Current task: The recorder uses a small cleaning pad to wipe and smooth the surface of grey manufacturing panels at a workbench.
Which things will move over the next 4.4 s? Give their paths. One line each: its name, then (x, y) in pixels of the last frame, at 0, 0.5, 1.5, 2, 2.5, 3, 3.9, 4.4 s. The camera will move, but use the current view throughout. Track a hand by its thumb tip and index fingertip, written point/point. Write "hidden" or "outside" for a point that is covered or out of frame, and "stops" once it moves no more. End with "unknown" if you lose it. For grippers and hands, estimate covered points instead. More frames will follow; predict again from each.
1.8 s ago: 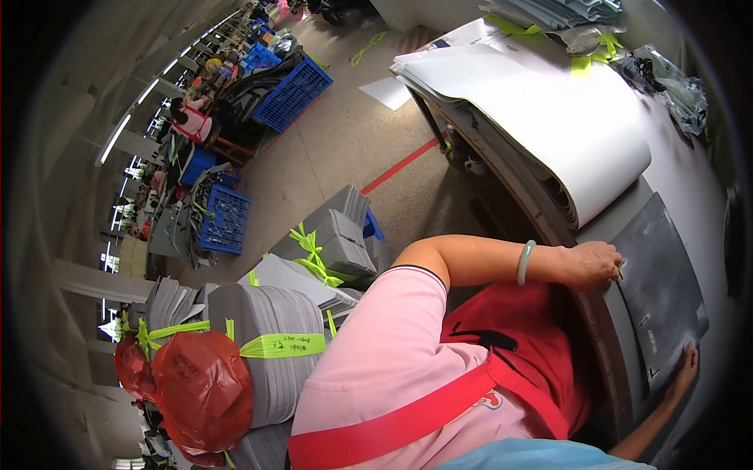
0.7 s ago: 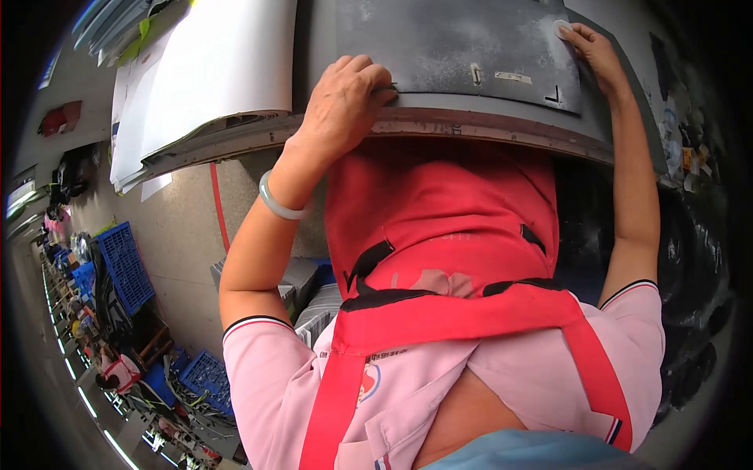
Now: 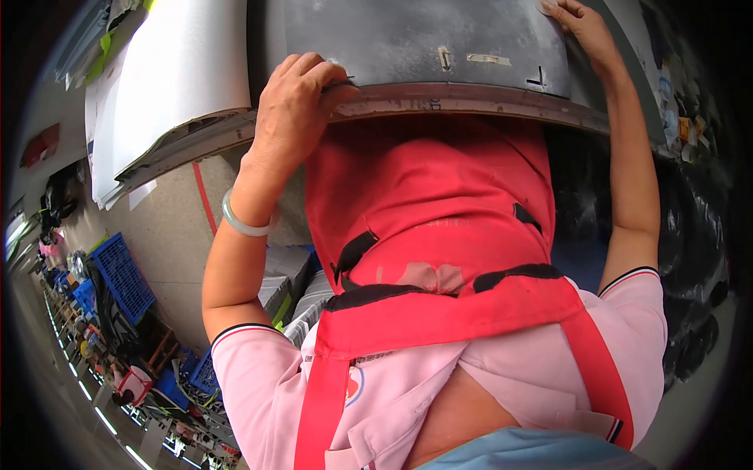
grey template with L-shaped slots: (429, 32) (428, 27) (441, 31) (459, 33) (369, 26) (372, 27) (418, 20) (426, 21)
small round white chalk pad: (547, 6) (546, 7) (545, 8) (547, 9) (544, 74) (548, 76) (530, 3) outside
left hand: (347, 89)/(338, 79) (343, 90)/(334, 82) (417, 33)/(417, 27) (444, 34)/(439, 33) (460, 30)/(459, 12) (458, 28)/(459, 9) (454, 35)/(463, 13) (456, 34)/(465, 14)
right hand: (544, 6)/(549, 16) (538, 6)/(542, 17) (546, 12)/(542, 12) (549, 13)/(545, 11) (544, 76)/(543, 69) (546, 77)/(547, 71) outside outside

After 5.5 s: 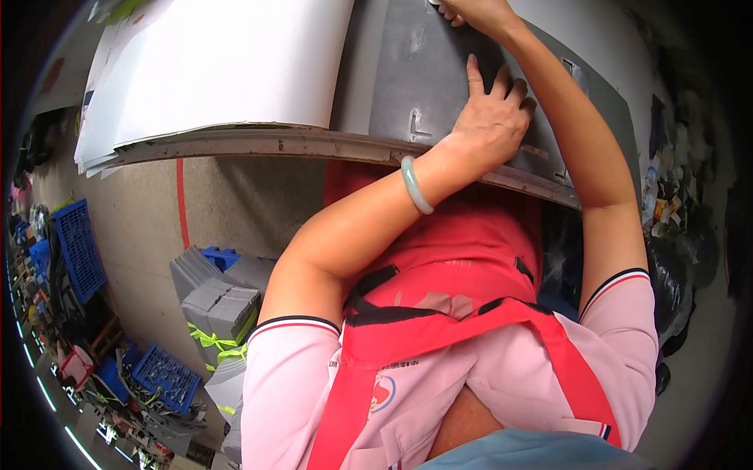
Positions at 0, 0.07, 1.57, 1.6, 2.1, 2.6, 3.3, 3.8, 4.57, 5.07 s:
grey template with L-shaped slots: (461, 82) (459, 81) (446, 72) (448, 73) (503, 80) (495, 68) (553, 44) (522, 91) (532, 76) (480, 89)
small round white chalk pad: (437, 4) (436, 5) (464, 75) (493, 71) (587, 92) (608, 98) (637, 107) (660, 167) (648, 135) (580, 93)
grey fabric sheet with white backing: (612, 117) (612, 117) (612, 117) (612, 117) (612, 117) (612, 117) (471, 106) (367, 62) (230, 41) (208, 38)
left hand: (517, 119)/(525, 98) (518, 119)/(526, 98) (521, 109)/(527, 84) (520, 109)/(527, 86) (515, 108)/(522, 93) (479, 152)/(487, 139) (591, 168)/(594, 159) outside (110, 125)/(114, 133) (90, 153)/(82, 170)
right hand: outside outside (466, 101)/(467, 86) (496, 88)/(495, 75) (591, 95)/(583, 88) (599, 86)/(593, 78) (631, 102)/(608, 85) (660, 163)/(643, 137) (643, 131)/(623, 110) (579, 94)/(570, 92)

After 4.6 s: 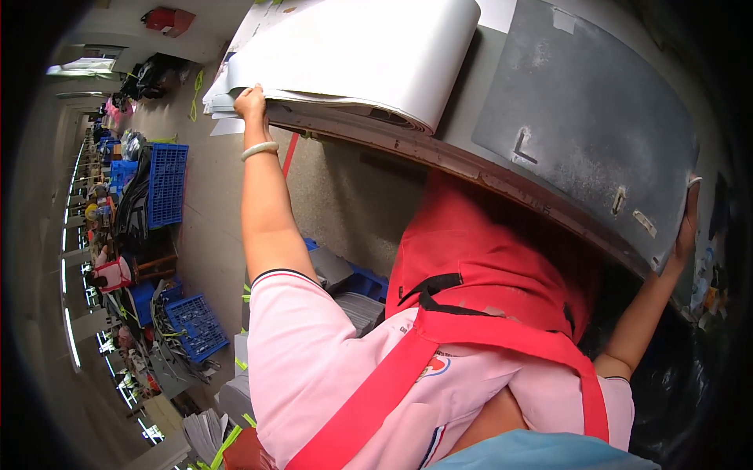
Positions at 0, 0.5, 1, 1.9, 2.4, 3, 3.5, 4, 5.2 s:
grey template with L-shaped slots: (598, 123) (555, 132) (556, 133) (556, 142) (555, 134) (550, 130) (532, 121) (527, 120) (561, 133)
small round white chalk pad: (694, 180) (638, 142) (639, 142) (641, 158) (643, 156) (645, 154) (612, 209) (620, 213) (633, 118)
grey fabric sheet with white backing: (353, 53) (333, 45) (388, 53) stops
left hand: (236, 87)/(237, 96) (210, 103)/(197, 114) (490, 157)/(500, 145) (488, 156)/(494, 148) (486, 156)/(491, 147) (585, 161)/(587, 156) (586, 158)/(595, 143) stops
right hand: (689, 175)/(673, 156) (637, 142)/(631, 141) (639, 144)/(635, 147) (641, 150)/(640, 156) (636, 146)/(636, 153) (646, 161)/(644, 160) (614, 211)/(616, 207) (620, 210)/(622, 203) (636, 111)/(635, 110)

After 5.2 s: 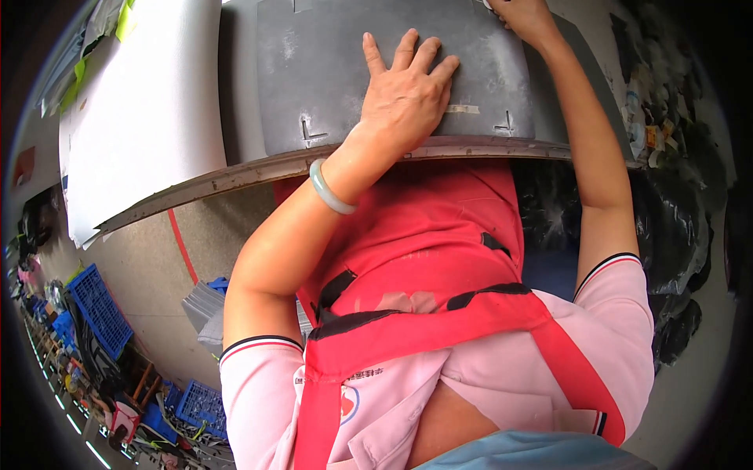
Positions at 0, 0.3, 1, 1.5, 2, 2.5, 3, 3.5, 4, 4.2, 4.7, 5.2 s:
grey template with L-shaped slots: (394, 65) (383, 61) (369, 66) (372, 61) (382, 25) (374, 33) (389, 49) (400, 56) outside outside outside (414, 19)
small round white chalk pad: (487, 4) hidden hidden hidden (322, 117) (318, 121) (457, 13) (519, 35) (517, 20) (526, 22) (526, 14) hidden
left hand: (436, 82)/(447, 59) (439, 81)/(447, 59) (449, 85)/(452, 55) (450, 82)/(455, 56) (459, 88)/(458, 55) (459, 86)/(459, 53) (461, 71)/(461, 50) (435, 83)/(441, 62) (429, 131)/(434, 117) (427, 128)/(434, 116) (431, 114)/(435, 112) (431, 128)/(435, 116)
right hand: outside outside outside outside (312, 106)/(320, 103) (317, 126)/(321, 107) (458, 19)/(458, 18) (520, 32)/(514, 33) (527, 20)/(514, 15) (529, 25)/(513, 18) (537, 20)/(517, 11) (535, 22)/(511, 13)

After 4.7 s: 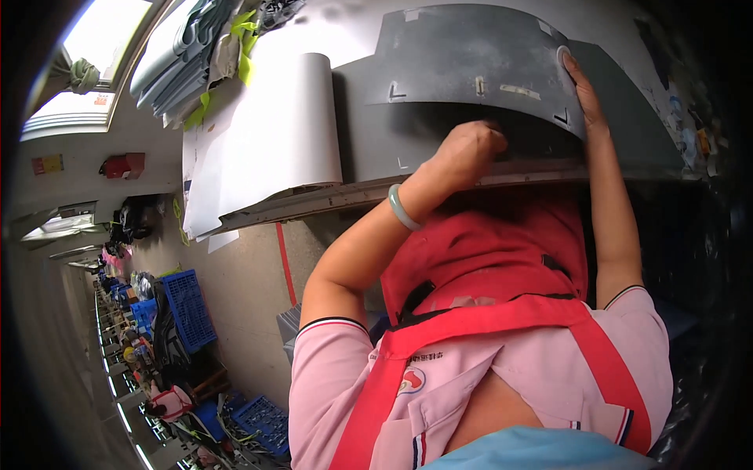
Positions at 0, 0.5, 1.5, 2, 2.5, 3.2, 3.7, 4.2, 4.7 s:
grey template with L-shaped slots: (476, 56) (480, 77) (491, 75) (506, 92) (539, 80) (505, 82) (545, 65) (516, 85) (484, 110)
small round white chalk pad: (562, 54) hidden hidden (635, 96) (659, 109) (653, 105) (665, 96) (617, 76) (564, 74)
grey fabric sheet with white backing: (529, 141) (529, 141) (529, 141) (666, 110) (382, 130) (352, 114) (290, 117) (299, 130) (290, 136)
left hand: (500, 154)/(504, 152) (501, 165)/(504, 155) (518, 161)/(543, 149) (586, 137)/(601, 126) (589, 93)/(596, 74) (363, 6)/outside (176, 163)/(178, 165) (225, 203)/(218, 211) (369, 155)/(371, 144)
right hand: (571, 57)/(556, 53) (566, 59)/(550, 57) (593, 71)/(579, 66) (633, 104)/(616, 91) (658, 117)/(640, 97) (648, 109)/(626, 89) (658, 104)/(638, 88) (618, 79)/(599, 76) (563, 75)/(564, 79)

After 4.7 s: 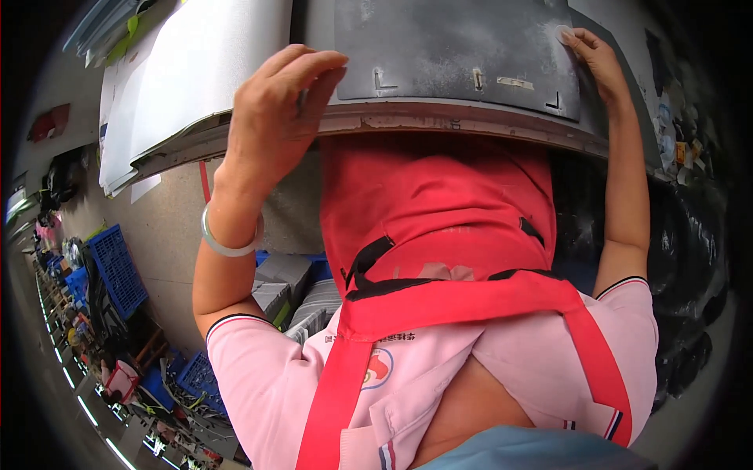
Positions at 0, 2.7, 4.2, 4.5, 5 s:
grey template with L-shaped slots: (459, 45) (408, 47) hidden hidden (423, 43)
small round white chalk pad: (564, 34) (544, 106) outside (535, 2) outside
left hand: (322, 71)/(327, 55) (483, 58)/(492, 40) unknown
right hand: (563, 35)/(561, 38) (547, 108)/(548, 101) outside outside outside

